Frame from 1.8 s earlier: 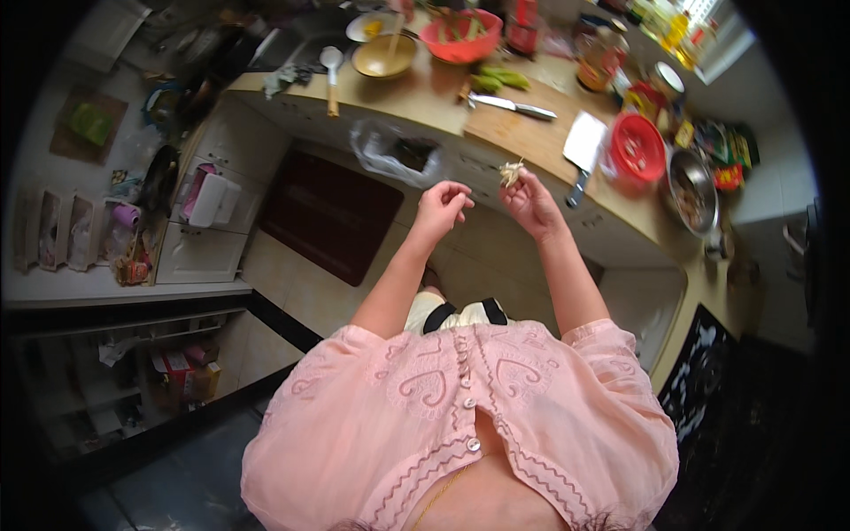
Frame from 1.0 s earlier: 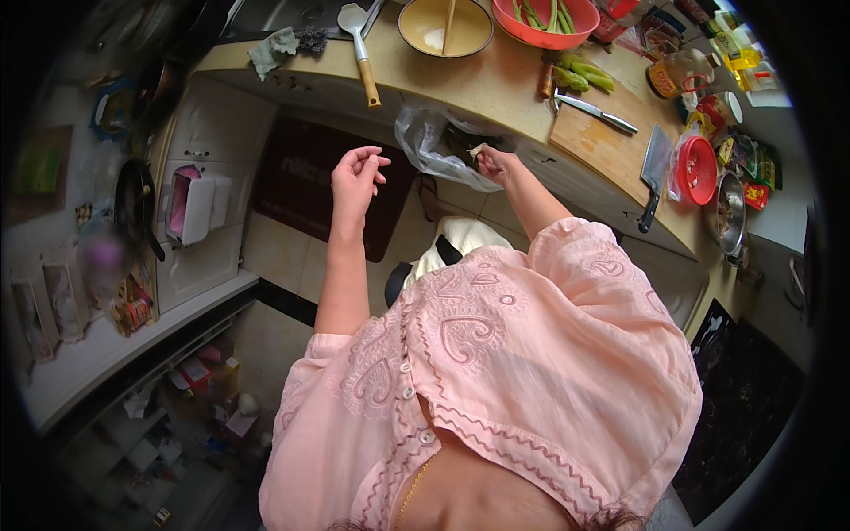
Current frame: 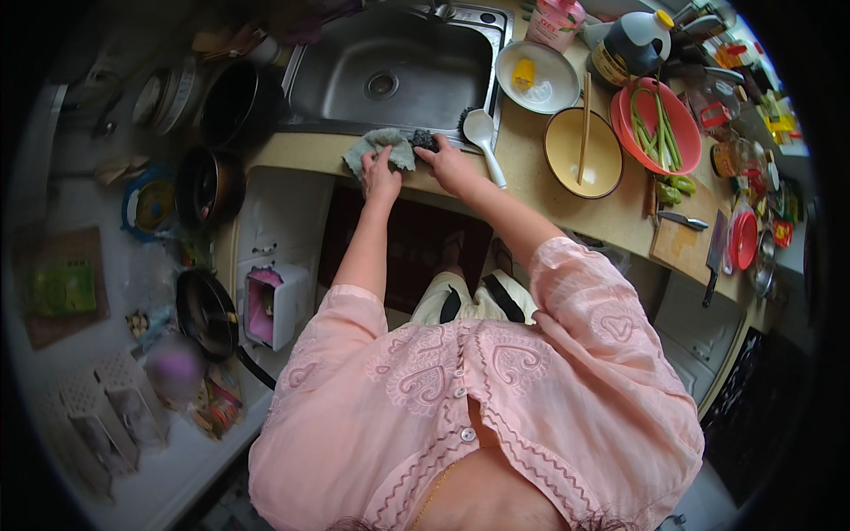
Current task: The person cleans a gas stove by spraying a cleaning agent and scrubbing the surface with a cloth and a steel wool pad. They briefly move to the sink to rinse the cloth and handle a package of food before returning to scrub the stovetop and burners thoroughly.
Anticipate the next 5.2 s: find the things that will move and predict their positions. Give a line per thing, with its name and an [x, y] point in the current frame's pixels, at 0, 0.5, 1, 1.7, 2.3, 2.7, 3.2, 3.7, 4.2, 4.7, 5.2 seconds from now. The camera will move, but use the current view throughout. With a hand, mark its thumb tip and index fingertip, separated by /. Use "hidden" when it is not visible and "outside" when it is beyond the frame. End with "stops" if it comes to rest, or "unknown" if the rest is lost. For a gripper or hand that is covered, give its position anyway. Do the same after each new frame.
light green cleaning cloth: [379, 147] [470, 181] [654, 360] [725, 380] [722, 379] stops
steel wool pad: [424, 139] [539, 195] [650, 400] [701, 419] [724, 406] [730, 396] [727, 390] [725, 392] [721, 399] stops
left hand: [394, 170]/[389, 149] [461, 165]/[457, 168] [656, 340]/[653, 338] [723, 367]/[725, 367] [718, 364]/[721, 366] stops
right hand: [433, 165]/[420, 152] [533, 192]/[535, 184] [647, 403]/[648, 393] [695, 422]/[697, 418] [720, 404]/[721, 405] [727, 391]/[722, 395] [722, 389]/[722, 389] [722, 390]/[718, 394] [718, 397]/[717, 396] stops

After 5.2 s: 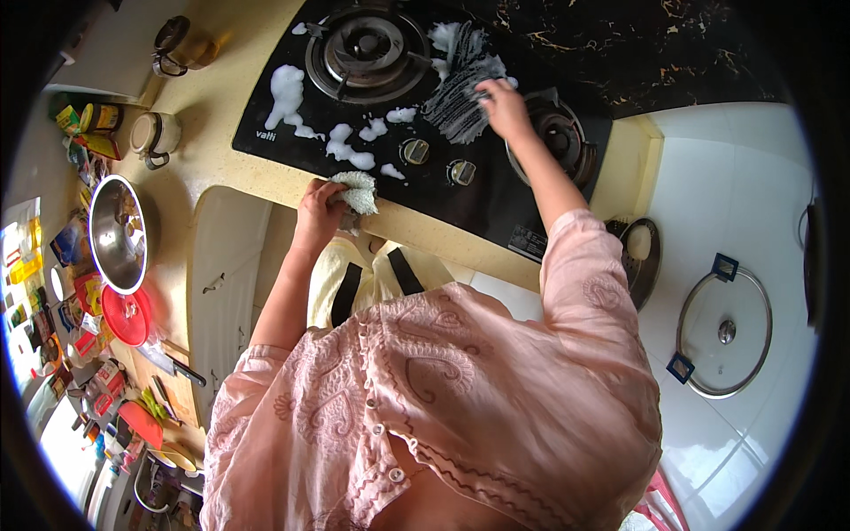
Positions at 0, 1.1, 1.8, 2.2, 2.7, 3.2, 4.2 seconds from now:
steel wool pad: [483, 97] [470, 106] [468, 112] [465, 86] [490, 50] [476, 36] [467, 29]
right hand: [478, 105]/[473, 94] [465, 113]/[458, 104] [469, 122]/[465, 112] [474, 108]/[461, 87] [479, 67]/[472, 52] [469, 52]/[465, 39] [467, 42]/[464, 30]

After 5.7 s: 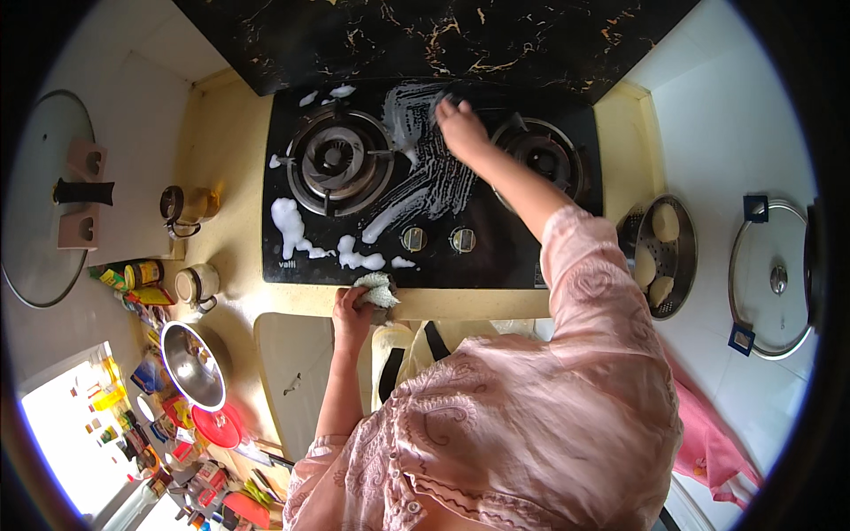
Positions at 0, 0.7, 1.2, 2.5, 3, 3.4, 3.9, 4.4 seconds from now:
steel wool pad: [446, 104] [420, 108] [379, 90] [454, 107] [444, 148] [421, 126] [419, 156] [440, 168]
right hand: [441, 116]/[443, 106] [423, 119]/[412, 107] [384, 104]/[375, 96] [454, 114]/[459, 113] [450, 164]/[434, 148] [418, 139]/[417, 128] [425, 176]/[412, 161] [449, 189]/[431, 173]

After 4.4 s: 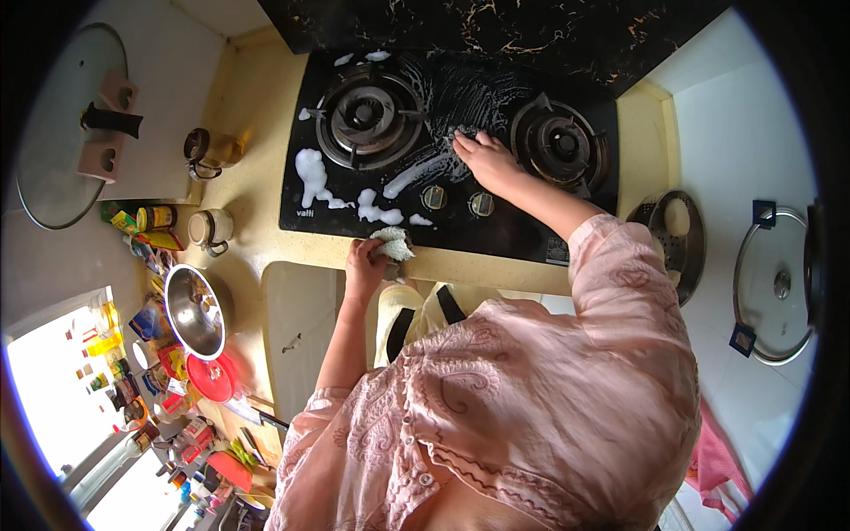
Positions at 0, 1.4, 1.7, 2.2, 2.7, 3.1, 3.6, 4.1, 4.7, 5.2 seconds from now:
light green cleaning cloth: [392, 246] [393, 249] [393, 251] [390, 245] [391, 244] [392, 240] [385, 238] [338, 232] stops
steel wool pad: [466, 138] [422, 57] [460, 65] [488, 155] [477, 139] [459, 157] [469, 144] [392, 179] [358, 188] [328, 178]
left hand: [382, 257]/[380, 243] [382, 260]/[381, 246] [383, 262]/[381, 247] [380, 256]/[378, 242] [382, 257]/[378, 242] [383, 253]/[378, 239] [373, 248]/[369, 233] [330, 242]/[324, 228] stops
right hand: [473, 159]/[457, 142] [424, 72]/[418, 62] [463, 77]/[461, 69] [494, 171]/[485, 156] [487, 151]/[470, 142] [472, 172]/[456, 160] [469, 158]/[464, 151] [399, 195]/[397, 181] [359, 210]/[355, 195] [333, 196]/[326, 183]

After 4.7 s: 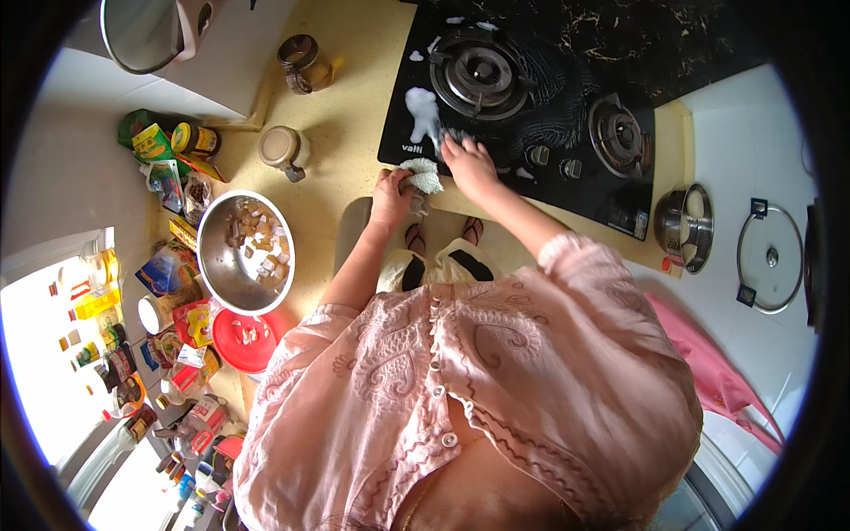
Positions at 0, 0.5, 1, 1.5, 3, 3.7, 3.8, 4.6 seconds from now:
light green cleaning cloth: [421, 178] [425, 180] [379, 172] hidden [483, 184] [474, 179] stops
steel wool pad: [453, 139] [423, 124] [413, 129] [404, 115] [545, 180] [547, 184] [563, 189] [574, 193]
left hand: [410, 190]/[408, 176] [413, 191]/[412, 177] [371, 184]/[366, 171] unknown
right hand: [453, 160]/[447, 146] [427, 142]/[418, 129] [422, 144]/[412, 134] [410, 135]/[403, 125] [541, 196]/[538, 180] [555, 204]/[547, 187] [564, 207]/[555, 191] [575, 213]/[566, 198]

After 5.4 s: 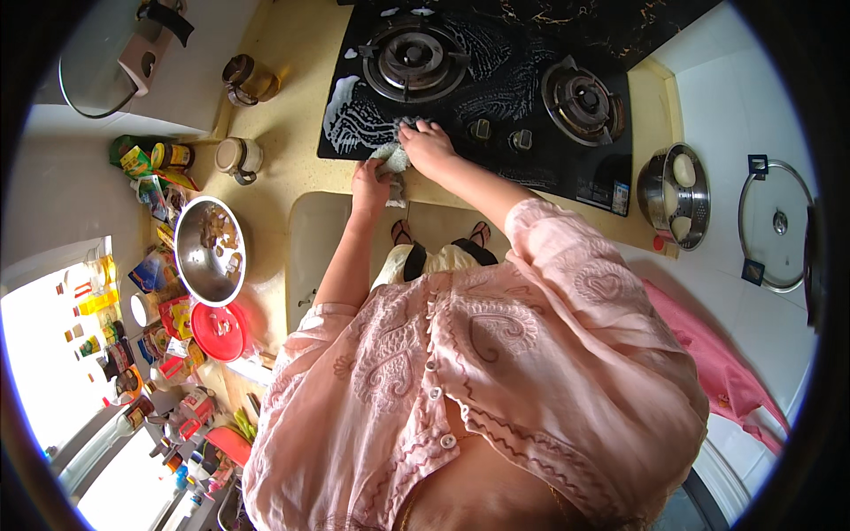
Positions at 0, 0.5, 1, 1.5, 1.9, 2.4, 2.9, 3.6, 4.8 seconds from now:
steel wool pad: [409, 126] [485, 93] [510, 96] [519, 81] [516, 79] [498, 135] [497, 129] [500, 133] [473, 93]
right hand: [412, 146]/[409, 136] [493, 107]/[485, 100] [512, 114]/[503, 105] [517, 98]/[516, 93] [512, 90]/[512, 83] [500, 152]/[496, 145] [501, 146]/[495, 140] [504, 149]/[494, 141] [477, 112]/[470, 106]

